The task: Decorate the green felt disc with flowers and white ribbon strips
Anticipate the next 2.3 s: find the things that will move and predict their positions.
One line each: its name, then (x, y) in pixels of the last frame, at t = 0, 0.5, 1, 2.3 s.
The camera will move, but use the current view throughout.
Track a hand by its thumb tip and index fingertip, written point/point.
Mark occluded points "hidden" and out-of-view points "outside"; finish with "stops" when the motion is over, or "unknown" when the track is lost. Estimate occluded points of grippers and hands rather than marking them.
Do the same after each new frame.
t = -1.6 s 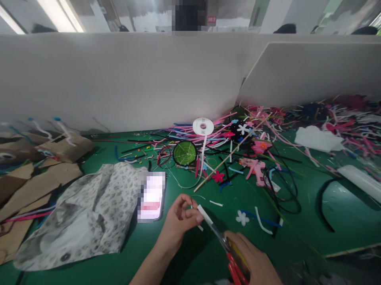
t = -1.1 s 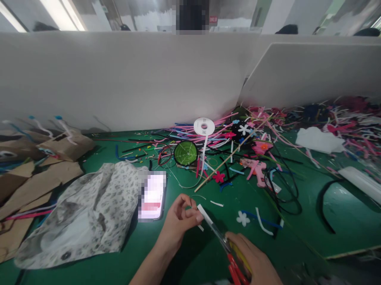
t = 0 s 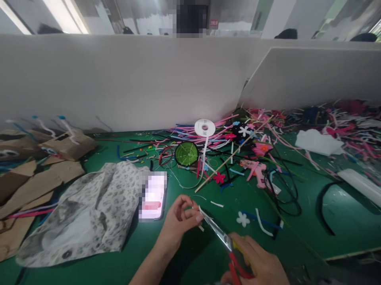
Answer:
short white ribbon piece: (202, 212) (204, 211) (206, 215) (210, 225)
left hand: (202, 216)/(191, 207) (201, 210)/(201, 212) (203, 214)/(203, 218) (210, 224)/(208, 226)

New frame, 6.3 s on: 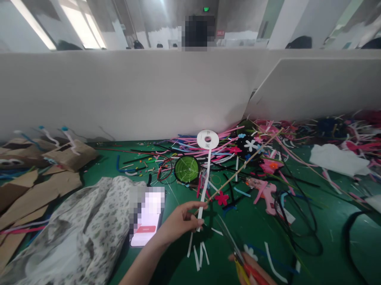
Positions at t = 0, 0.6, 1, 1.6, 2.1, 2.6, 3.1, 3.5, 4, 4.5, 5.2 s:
red and yellow scissors: hidden hidden (234, 257) (239, 252) (248, 272) outside outside (233, 282) (233, 262) (232, 239) (261, 255)
short white ribbon piece: hidden hidden hidden (202, 236) (182, 202) (197, 244) (198, 257) (201, 236) (199, 210) (208, 232) (199, 245)
left hand: (205, 222)/(207, 206) (201, 242)/(208, 215) (200, 252)/(213, 224) (203, 255)/(214, 218) (189, 206)/(180, 190) (193, 248)/(197, 234) (197, 257)/(192, 248) (199, 234)/(195, 229) (187, 219)/(194, 215) (198, 236)/(203, 233) (186, 250)/(204, 246)

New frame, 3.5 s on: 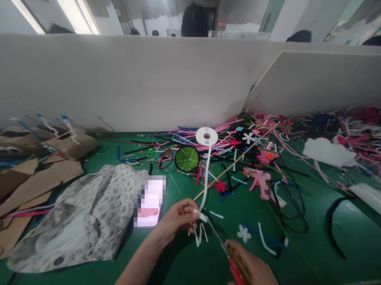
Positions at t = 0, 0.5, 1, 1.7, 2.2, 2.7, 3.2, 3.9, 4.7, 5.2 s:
red and yellow scissors: (229, 255) (229, 237) (230, 217) (254, 228) (229, 222) (262, 221) (252, 236) (273, 267) outside outside
short white ribbon piece: (201, 215) (200, 193) (208, 211) (199, 223) (202, 230) (228, 216) (213, 238) (237, 258) (208, 278) (196, 282)
left hand: (200, 213)/(196, 210) (189, 201)/(195, 197) (199, 215)/(203, 212) (188, 227)/(203, 224) (195, 231)/(197, 231) (184, 219)/(205, 217) (182, 221)/(206, 221) (173, 243)/(194, 231) outside/(208, 282) outside

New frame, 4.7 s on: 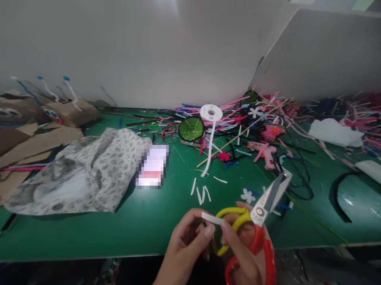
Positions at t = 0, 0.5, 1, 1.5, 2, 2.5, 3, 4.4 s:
red and yellow scissors: (255, 224) (229, 236) (246, 212) (230, 211) (226, 213) (224, 213) stops
short white ribbon piece: (212, 219) (199, 223) (205, 182) (211, 171) (208, 173) (206, 173) stops
left hand: (212, 226)/(211, 223) (199, 226)/(198, 233) (206, 185)/(204, 192) (212, 174)/(212, 178) (209, 178)/(207, 184) (208, 177)/(205, 182) (207, 180)/(207, 186) (208, 180)/(207, 186)
right hand: (227, 220)/(238, 206) (201, 234)/(214, 216) (230, 216)/(241, 195) (219, 225)/(228, 199) (216, 229)/(225, 201) (214, 230)/(222, 199) (214, 230)/(222, 199) (209, 226)/(223, 199)

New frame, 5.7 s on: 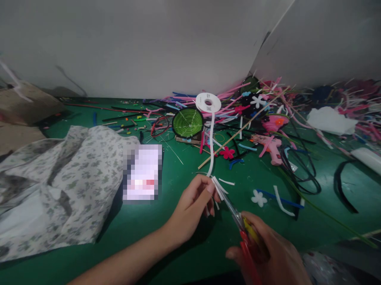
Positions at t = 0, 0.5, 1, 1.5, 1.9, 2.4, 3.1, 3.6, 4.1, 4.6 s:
red and yellow scissors: (243, 229) (240, 228) (241, 231) (256, 221) (280, 217) (281, 164) (287, 174) (287, 177) stops
green felt disc with black rim: (188, 123) (188, 123) (188, 123) (188, 123) (188, 123) (188, 123) (190, 125) (172, 105) (199, 181) (198, 187)
light pink glue gun: (270, 145) (270, 145) (270, 145) (270, 145) (270, 145) (270, 145) (270, 145) (267, 144) (306, 115) (245, 150)
short white ribbon piece: (218, 187) (216, 186) (216, 189) (213, 186) (201, 172) hidden hidden hidden hidden hidden
left hand: (214, 184)/(215, 193) (214, 184)/(215, 194) (219, 191)/(220, 200) (220, 190)/(219, 200) (200, 170)/(199, 177) (197, 183)/(199, 182) (192, 121)/(190, 110) (177, 97)/(164, 91) (192, 177)/(183, 162) (188, 182)/(186, 163)
right hand: (233, 246)/(242, 214) (230, 243)/(239, 213) (231, 249)/(239, 215) (242, 232)/(251, 210) (263, 219)/(273, 203) (280, 172)/(278, 156) (303, 167)/(291, 165) (267, 149)/(276, 154) (302, 132)/(314, 126) (245, 160)/(252, 154)

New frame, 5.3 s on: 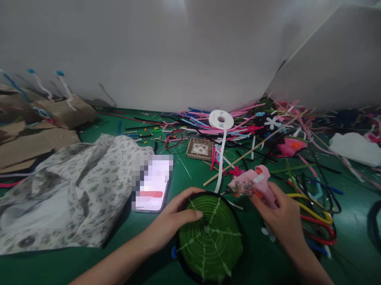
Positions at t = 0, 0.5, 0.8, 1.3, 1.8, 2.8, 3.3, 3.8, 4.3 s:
green felt disc with black rim: (210, 236) (210, 238) (209, 238) (209, 239) (209, 239) (198, 252) (188, 254) (187, 258) (187, 259)
light pink glue gun: (255, 182) (255, 183) (254, 183) (255, 184) (255, 185) (260, 176) (260, 182) stops
thin white ribbon strip: (236, 206) (236, 206) (236, 206) (236, 206) (236, 206) (236, 206) (235, 206) (220, 226) (216, 238)
left hand: (203, 213)/(207, 194) (203, 212)/(204, 195) (204, 211)/(205, 196) (203, 211)/(205, 197) (203, 212)/(206, 198) (203, 213)/(208, 207) (200, 214)/(208, 215) (200, 217)/(209, 219) (202, 220)/(208, 223)
right hand: (252, 193)/(261, 195) (254, 194)/(261, 196) (254, 194)/(260, 197) (256, 195)/(259, 192) (258, 195)/(260, 190) (254, 186)/(264, 186) (230, 202)/(230, 202) (224, 227)/(219, 225) (222, 237)/(222, 222)

